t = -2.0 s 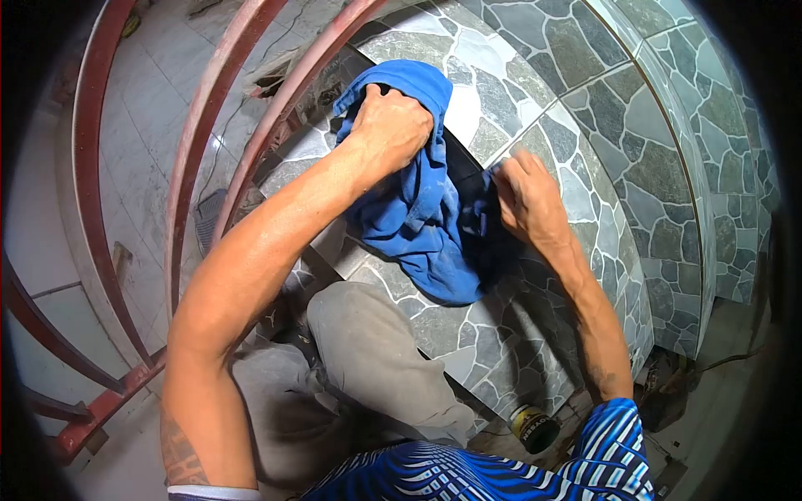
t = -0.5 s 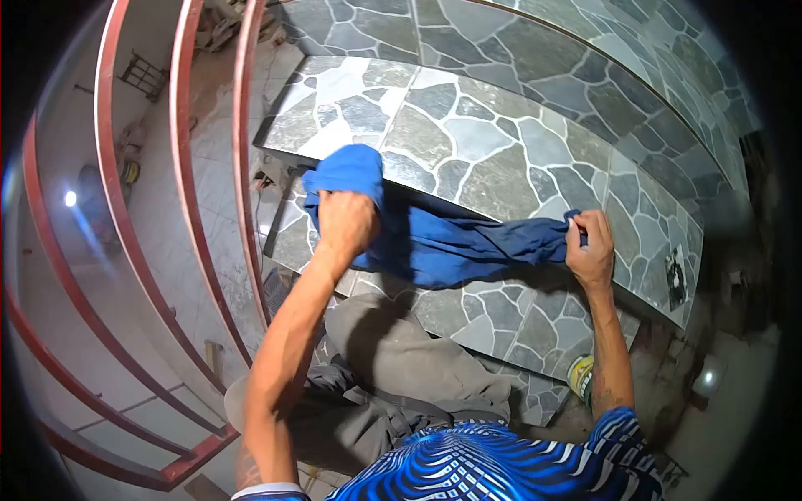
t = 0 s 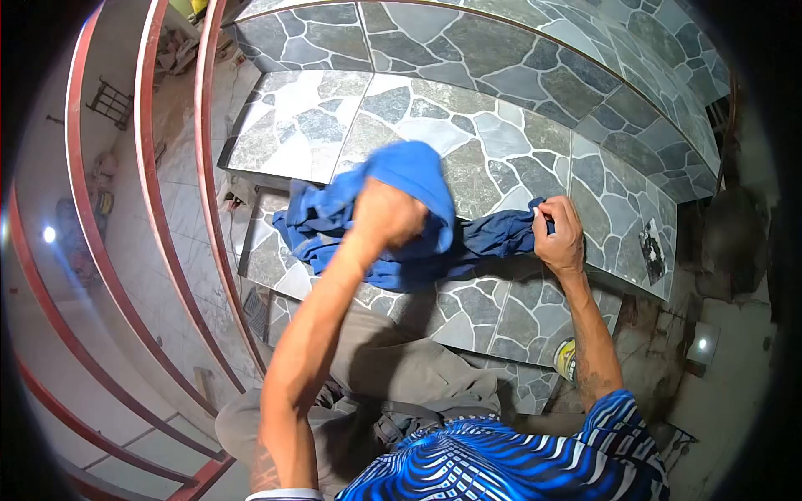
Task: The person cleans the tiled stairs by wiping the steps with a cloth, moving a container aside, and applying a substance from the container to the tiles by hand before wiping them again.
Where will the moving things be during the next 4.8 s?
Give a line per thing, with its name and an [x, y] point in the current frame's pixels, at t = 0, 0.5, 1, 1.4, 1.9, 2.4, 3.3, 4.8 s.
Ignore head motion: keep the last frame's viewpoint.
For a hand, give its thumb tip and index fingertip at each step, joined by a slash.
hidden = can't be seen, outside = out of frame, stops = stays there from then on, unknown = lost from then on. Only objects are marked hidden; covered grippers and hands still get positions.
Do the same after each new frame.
blue cloth: [401, 232] [386, 209] [394, 216] [387, 213] [382, 214] [378, 219] [358, 213] [369, 233]
left hand: [422, 199]/[430, 177] [479, 203]/[483, 176] [449, 145]/[437, 141] [403, 122]/[387, 122] [401, 128]/[386, 139] [400, 128]/[386, 133] [402, 132]/[391, 135] [383, 162]/[379, 168]

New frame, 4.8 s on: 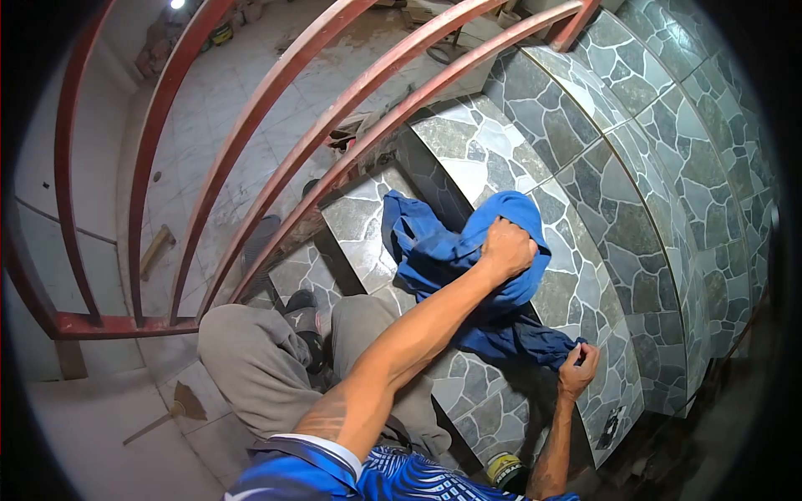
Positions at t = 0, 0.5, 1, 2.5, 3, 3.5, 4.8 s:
blue cloth: [470, 276] [437, 282] [552, 357] [404, 230] [422, 293] [491, 361] [504, 384]
left hand: [530, 243]/[520, 244] [354, 246]/[350, 227] [598, 455]/[620, 428] [376, 204]/[372, 188] [381, 298]/[376, 283] [458, 371]/[457, 353] [465, 361]/[501, 336]
right hand: [579, 348]/[583, 347] [580, 346]/[584, 346] [495, 394]/[499, 373] [400, 236]/[417, 209] [437, 330]/[441, 302] [541, 424]/[551, 410] [524, 284]/[503, 286]

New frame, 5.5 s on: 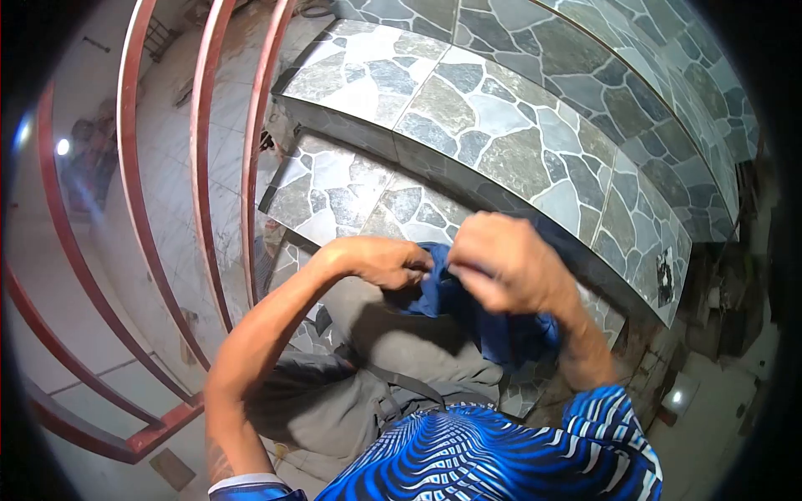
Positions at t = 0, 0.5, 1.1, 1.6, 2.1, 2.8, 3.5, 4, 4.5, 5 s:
blue cloth: [482, 313] [462, 268] [447, 237] [402, 196] [384, 174] [382, 185] [357, 176] [356, 179] [345, 168] [348, 167]
left hand: [413, 282]/[410, 281] [382, 199]/[406, 191] [441, 177]/[433, 159] [416, 140]/[406, 131] [393, 132]/[381, 120] [412, 142]/[400, 130] [339, 103]/[333, 101] [329, 107]/[317, 98] [357, 112]/[342, 99] [346, 106]/[330, 95]
right hand: [464, 272]/[465, 260] [483, 182]/[483, 179] [516, 142]/[513, 136] [513, 141]/[511, 137] [505, 139]/[508, 133] stops

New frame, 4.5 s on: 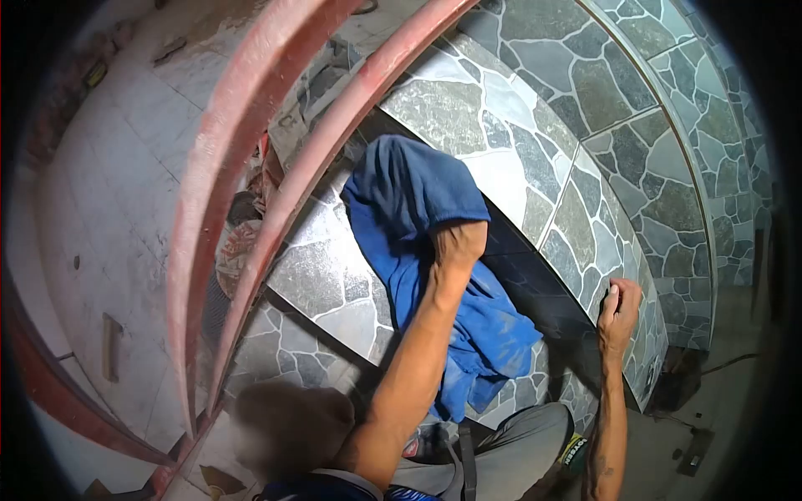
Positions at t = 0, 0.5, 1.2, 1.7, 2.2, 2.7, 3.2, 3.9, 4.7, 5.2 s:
blue cloth: [432, 263] [431, 260] [417, 259] [419, 260] [429, 264] [443, 271] [444, 268] [470, 309] [447, 251] [444, 252]
left hand: [474, 188]/[457, 157] [452, 168]/[433, 138] [462, 194]/[439, 167] [450, 182]/[445, 176] [482, 203]/[475, 200] [523, 262]/[515, 250] [512, 248]/[504, 237] [483, 214]/[483, 224] [487, 213]/[483, 220] [495, 218]/[490, 224]
right hand: [618, 287]/[617, 281] [616, 287]/[616, 282] [615, 288]/[616, 283] [615, 287]/[615, 282] [614, 290]/[615, 283] [616, 289]/[616, 282] [615, 288]/[616, 282] [619, 299]/[625, 297] unknown

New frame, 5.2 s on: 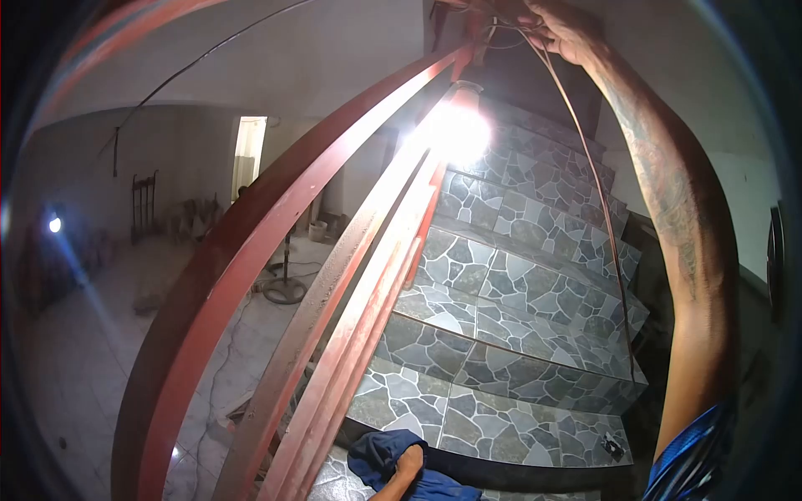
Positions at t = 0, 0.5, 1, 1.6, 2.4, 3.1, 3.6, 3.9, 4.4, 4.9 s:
blue cloth: [399, 468] [401, 470] [389, 463] [388, 461] [389, 461] [419, 484] [421, 489] [422, 490] stops
light bulb on a cord: [456, 130] [467, 124] [453, 135] [454, 140] [454, 143] [437, 187] [378, 254] [315, 298] [316, 342] [362, 382]
right hand: [525, 2]/[523, 16] outside/[526, 4] outside outside outside [469, 12]/[468, 14] [541, 283]/[526, 262] [573, 403]/[559, 380] [600, 462]/[587, 443] [625, 478]/[613, 460]

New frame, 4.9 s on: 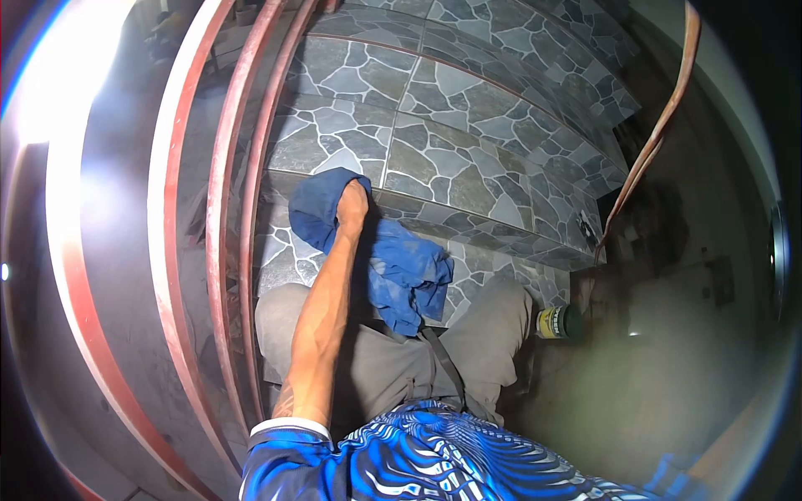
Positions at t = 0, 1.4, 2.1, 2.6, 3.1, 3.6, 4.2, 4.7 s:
blue cloth: [378, 253] [390, 256] [439, 245] [444, 241] [445, 240] stops
left hand: [354, 183]/[355, 192] [376, 215]/[372, 209] [456, 233]/[464, 218] [466, 238]/[467, 229] [471, 234]/[468, 230] [467, 231]/[461, 228] [465, 229]/[463, 227] [476, 230]/[474, 225]
right hand: [646, 292]/[631, 247] [550, 237]/[551, 230] [550, 208]/[553, 206] stops

